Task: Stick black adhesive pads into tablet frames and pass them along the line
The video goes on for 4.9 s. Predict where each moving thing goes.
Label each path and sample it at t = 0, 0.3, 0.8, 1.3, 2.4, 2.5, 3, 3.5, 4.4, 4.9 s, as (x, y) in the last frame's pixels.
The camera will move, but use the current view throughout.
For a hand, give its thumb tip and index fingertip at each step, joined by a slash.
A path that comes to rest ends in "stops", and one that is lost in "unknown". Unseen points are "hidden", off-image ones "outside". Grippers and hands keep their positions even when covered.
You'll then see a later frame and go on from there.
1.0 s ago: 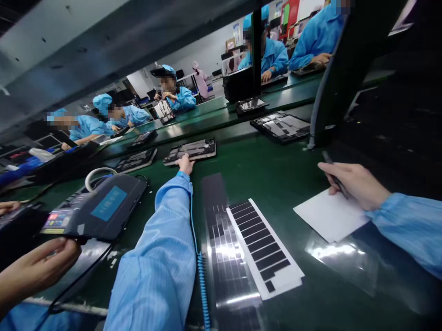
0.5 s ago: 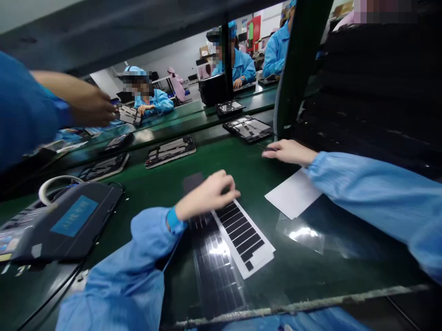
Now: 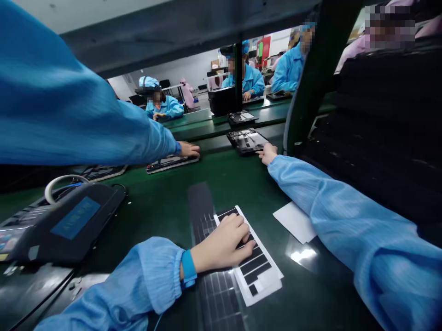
black tablet frame: (249, 141) (245, 139) (255, 172) (291, 224) stops
black tweezers: hidden hidden (266, 174) hidden (297, 192) (297, 200) (293, 212) (261, 211) (217, 209) (272, 190)
left hand: (253, 244)/(244, 244) (253, 243)/(244, 245) (253, 242)/(243, 245) (258, 251)/(246, 243) (260, 227)/(251, 227) (256, 220)/(253, 218) (257, 231)/(260, 224) (242, 215)/(250, 215) (205, 231)/(203, 209) (231, 204)/(225, 205)
right hand: (257, 139)/(257, 142) (251, 140)/(249, 143) (274, 180)/(280, 186) unknown

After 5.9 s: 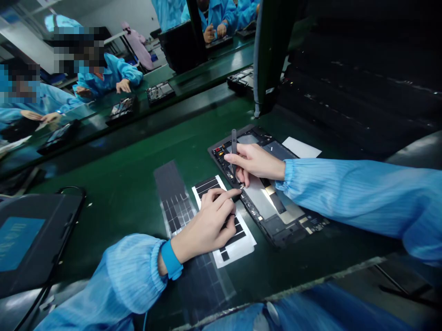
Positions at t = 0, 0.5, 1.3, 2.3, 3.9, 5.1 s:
black tablet frame: (266, 188) (266, 188) (266, 188) (244, 160) (114, 156) (114, 156)
black tablet frame: (243, 81) (243, 81) (243, 81) (243, 81) (214, 97) (255, 184)
black tweezers: (234, 154) (235, 150) (234, 151) (276, 140) hidden (346, 213)
left hand: (230, 217)/(235, 219) (230, 216)/(235, 212) (235, 220)/(243, 206) (203, 132)/(194, 137) (223, 204)/(230, 199) (227, 219)/(221, 207)
right hand: (222, 158)/(228, 162) (223, 157)/(231, 160) (223, 155)/(232, 158) (264, 126)/(271, 138) (225, 93)/(226, 99) (292, 194)/(298, 235)

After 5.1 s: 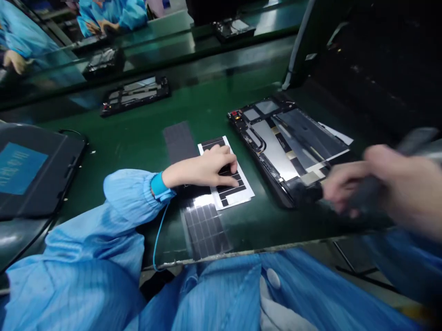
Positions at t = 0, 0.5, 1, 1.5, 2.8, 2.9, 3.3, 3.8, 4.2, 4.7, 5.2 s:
black tweezers: (383, 175) (256, 186) (256, 188) (251, 177) (330, 90) (286, 103) (188, 149) (189, 148) (268, 75) (259, 115) (258, 114)
left hand: (238, 182)/(233, 172) (232, 192)/(235, 174) (234, 193)/(234, 175) (231, 192)/(235, 174) (232, 157)/(243, 156) (210, 151)/(213, 149) (185, 172)/(189, 165) (185, 173)/(191, 166) (201, 141)/(190, 149) (252, 177)/(246, 164) (252, 176)/(249, 170)
right hand: (326, 155)/(315, 198) (233, 203)/(236, 198) (233, 203)/(238, 200) (233, 188)/(244, 190) (276, 110)/(285, 116) (245, 128)/(252, 128) (179, 162)/(184, 163) (177, 160)/(184, 161) (239, 95)/(250, 105) (247, 119)/(254, 125) (247, 119)/(252, 123)

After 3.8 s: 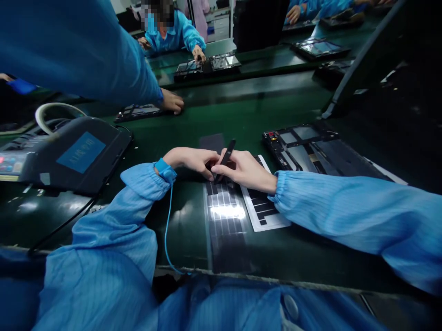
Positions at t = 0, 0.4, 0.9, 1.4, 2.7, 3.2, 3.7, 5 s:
black tablet frame: (314, 156) (314, 156) (314, 156) (314, 156) (314, 156) (372, 182) (261, 83) (183, 100)
black tablet frame: (334, 72) (334, 72) (334, 72) (334, 72) (334, 72) (334, 72) (334, 72) (303, 77)
black tweezers: (225, 159) (326, 108) (299, 139) (299, 138) (311, 132) (334, 136) (354, 139) hidden
left hand: (215, 181)/(221, 175) (236, 154)/(223, 160) (284, 199)/(280, 185) (285, 198)/(284, 192) (296, 212)/(294, 206) (314, 151)/(290, 163) (225, 68)/(225, 73) (272, 204)/(274, 177)
right hand: (212, 168)/(217, 170) (292, 121)/(299, 131) (286, 141)/(293, 148) (286, 141)/(291, 146) (298, 129)/(305, 142) unknown

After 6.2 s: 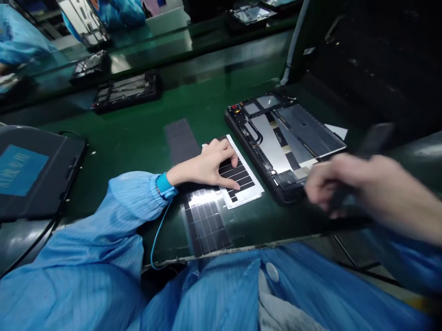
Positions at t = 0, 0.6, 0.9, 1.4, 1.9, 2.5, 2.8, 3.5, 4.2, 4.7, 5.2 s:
black tweezers: (359, 165) (265, 182) (257, 177) (292, 117) (286, 126) (284, 119) (286, 127) (283, 117) (286, 115) (302, 106) (187, 140)
left hand: (240, 189)/(234, 168) (240, 194)/(234, 168) (240, 190)/(233, 167) (247, 167)/(244, 153) (246, 171)/(247, 154) (245, 171)/(247, 156) (243, 170)/(249, 157) (243, 168)/(248, 153) (240, 157)/(247, 152) (236, 158)/(251, 157) unknown
right hand: (317, 161)/(315, 202) (242, 198)/(244, 194) (237, 193)/(247, 196) (260, 125)/(276, 134) (260, 129)/(275, 138) (259, 129)/(273, 135) (258, 136)/(272, 141) (255, 128)/(272, 130) (259, 125)/(275, 129) (262, 119)/(277, 123) (177, 153)/(181, 154)

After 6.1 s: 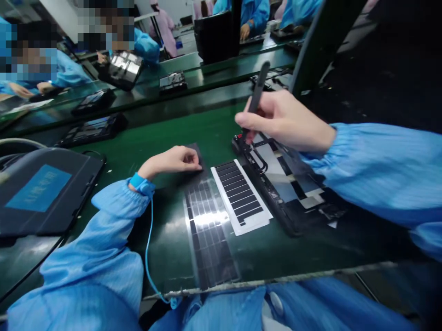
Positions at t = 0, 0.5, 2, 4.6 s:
black tablet frame: (278, 81) (278, 81) (278, 81) (238, 91)
black tweezers: (254, 101) (261, 140) (263, 137) hidden
left hand: (205, 169)/(198, 166) (248, 188)/(244, 182) (260, 209)/(269, 209) (216, 95)/(215, 99)
right hand: (227, 128)/(239, 136) (250, 143)/(255, 150) (252, 137)/(259, 145) (258, 82)/(258, 89)

